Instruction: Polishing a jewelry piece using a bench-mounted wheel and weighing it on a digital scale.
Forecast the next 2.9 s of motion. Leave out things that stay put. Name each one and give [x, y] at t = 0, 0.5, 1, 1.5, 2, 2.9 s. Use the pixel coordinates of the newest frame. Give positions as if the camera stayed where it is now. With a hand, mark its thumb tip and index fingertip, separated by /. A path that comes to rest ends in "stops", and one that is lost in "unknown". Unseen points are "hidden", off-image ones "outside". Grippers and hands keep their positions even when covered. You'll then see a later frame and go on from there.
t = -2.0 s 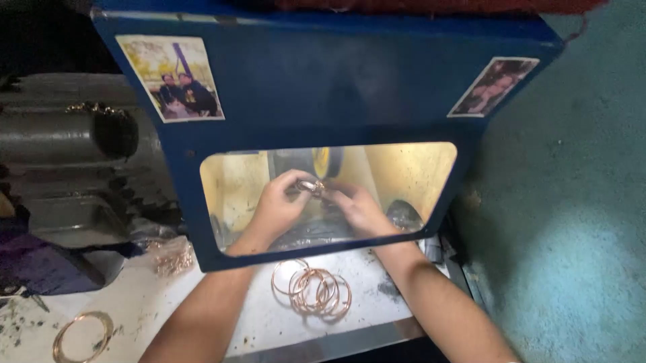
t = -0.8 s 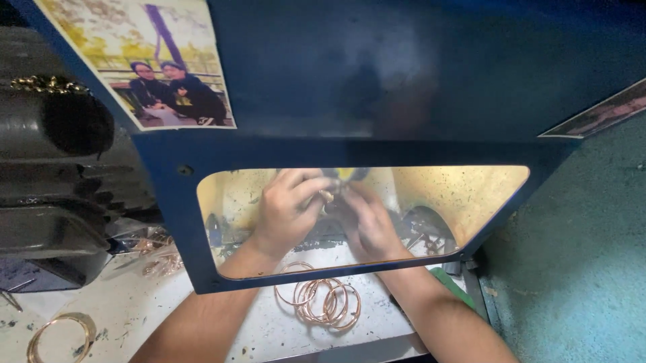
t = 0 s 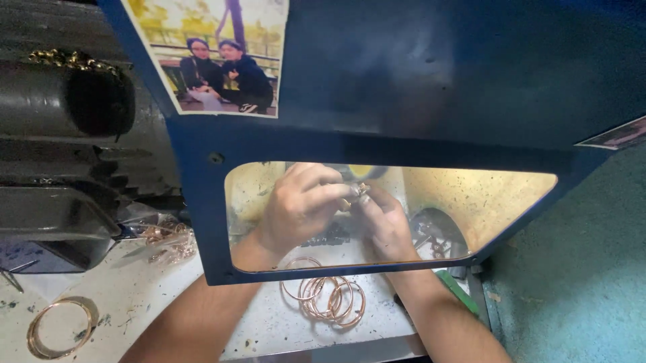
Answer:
gold bangle with ornament: [353, 197] [355, 203] [365, 209] [359, 205] [352, 198] [360, 193]
left hand: [346, 189]/[356, 193] [351, 202]/[357, 205] [356, 213]/[361, 206] [355, 207]/[359, 201] [344, 192]/[351, 182] [354, 187]/[359, 176]
right hand: [359, 197]/[347, 198] [366, 207]/[362, 199] [374, 214]/[369, 206] [361, 215]/[363, 193] [368, 197]/[364, 190] [370, 194]/[367, 191]

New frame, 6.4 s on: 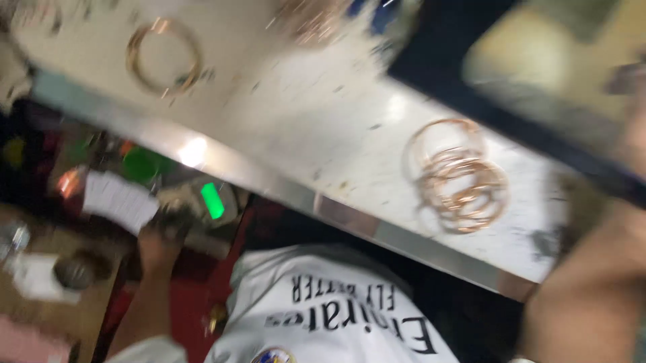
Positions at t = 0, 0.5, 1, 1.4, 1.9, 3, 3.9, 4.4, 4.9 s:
gold bangle with ornament: hidden hidden [358, 144] outside outside outside outside outside outside
left hand: [190, 222]/[178, 215] [217, 205]/[216, 187] [326, 129]/[323, 129] outside outside outside outside outside outside
right hand: [643, 77]/[610, 90] [601, 67]/[589, 38] [627, 208]/[632, 162] outside outside outside outside outside outside

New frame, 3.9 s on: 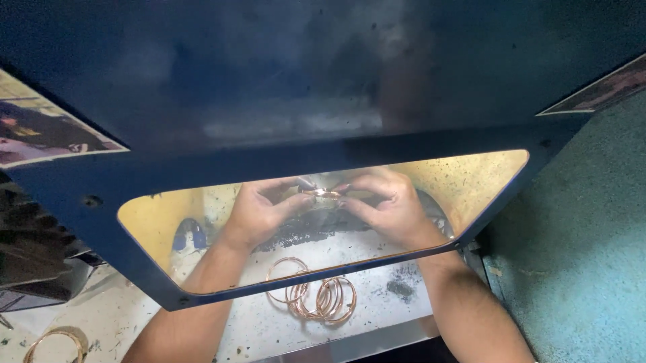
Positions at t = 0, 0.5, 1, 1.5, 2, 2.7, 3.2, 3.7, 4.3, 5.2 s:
gold bangle with ornament: [322, 194] [323, 195] [325, 195] [332, 181] [321, 182] [324, 181] [323, 177] [314, 184] [329, 185] [316, 183]
left hand: [322, 201]/[318, 182] [325, 200]/[319, 178] [326, 198]/[319, 177] [322, 183]/[321, 169] [312, 169]/[315, 169] [310, 185]/[310, 172] [309, 179]/[311, 170] [300, 170]/[304, 163] [308, 193]/[311, 175] [302, 170]/[300, 160]
right hand: [340, 200]/[339, 190] [341, 199]/[340, 192] [340, 200]/[339, 191] [349, 182]/[342, 170] [334, 174]/[327, 171] [337, 185]/[334, 179] [337, 178]/[331, 170] [330, 175]/[328, 178] [345, 189]/[340, 182] [319, 177]/[315, 183]

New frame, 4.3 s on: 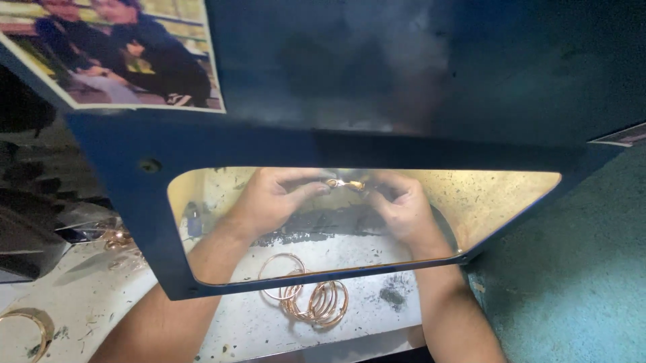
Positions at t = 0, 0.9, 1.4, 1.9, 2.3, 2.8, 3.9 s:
gold bangle with ornament: [345, 185] [335, 180] [329, 183] [340, 185] [342, 175] [340, 182] [337, 181]
left hand: [326, 189]/[330, 172] [321, 165]/[320, 155] [318, 170]/[315, 157] [326, 187]/[335, 175] [320, 178]/[328, 169] [323, 174]/[332, 167] [319, 173]/[331, 165]
right hand: [358, 190]/[354, 183] [341, 174]/[334, 181] [343, 169]/[333, 173] [357, 188]/[354, 182] [356, 181]/[353, 172] [350, 180]/[343, 176] [346, 179]/[343, 179]

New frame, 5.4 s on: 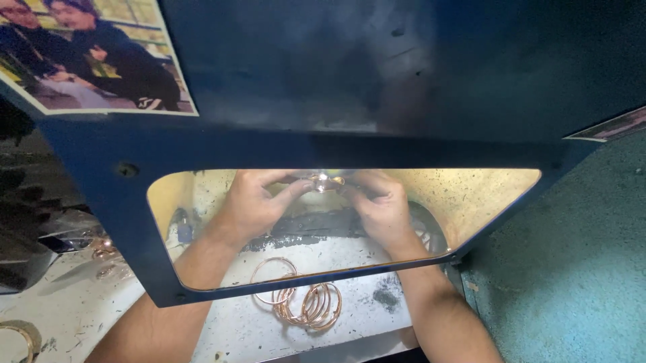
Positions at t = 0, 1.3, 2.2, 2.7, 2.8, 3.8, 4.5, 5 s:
gold bangle with ornament: [326, 183] [332, 181] [322, 187] [336, 190] [337, 190] [321, 180] [324, 192] [332, 184]
left hand: [308, 190]/[313, 176] [314, 191]/[317, 179] [311, 180]/[311, 169] [327, 185]/[333, 175] [328, 185]/[333, 176] [307, 168]/[312, 165] [315, 197]/[322, 185] [319, 187]/[321, 174]
right hand: [338, 185]/[340, 181] [352, 186]/[345, 179] [336, 178]/[328, 188] [355, 175]/[347, 176] [352, 175]/[346, 178] [328, 176]/[323, 182] [335, 196]/[333, 188] [344, 185]/[341, 177]

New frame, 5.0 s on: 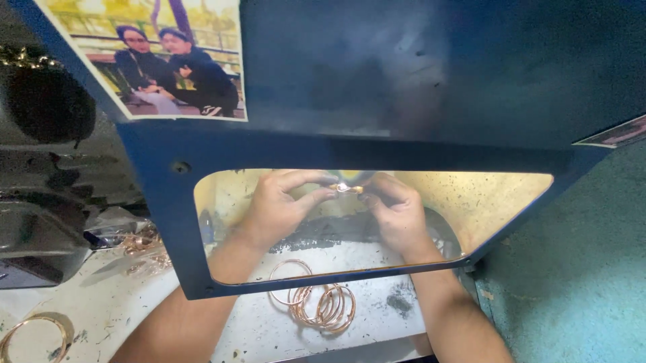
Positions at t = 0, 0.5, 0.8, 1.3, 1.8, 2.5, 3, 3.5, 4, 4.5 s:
gold bangle with ornament: [347, 189] [353, 185] [344, 183] [337, 190] [343, 199] [346, 187] [331, 187] [278, 173] stops
green polishing compound bar: hidden hidden hidden hidden hidden hidden hidden [334, 196] [352, 194] [349, 190]
left hand: [335, 192]/[338, 179] [344, 186]/[343, 179] [334, 178]/[334, 173] [332, 181]/[329, 176] [336, 205]/[334, 190] [330, 193]/[331, 183] [330, 195]/[331, 181] [303, 163]/[297, 150] [299, 162]/[287, 142] [301, 165]/[291, 142]
right hand: [359, 190]/[356, 182] [361, 184]/[357, 170] [346, 183]/[341, 176] [345, 187]/[338, 185] [353, 204]/[354, 197] [353, 193]/[352, 188] [345, 189]/[344, 182] [349, 205]/[350, 184] [345, 198]/[353, 182] [340, 195]/[337, 190]

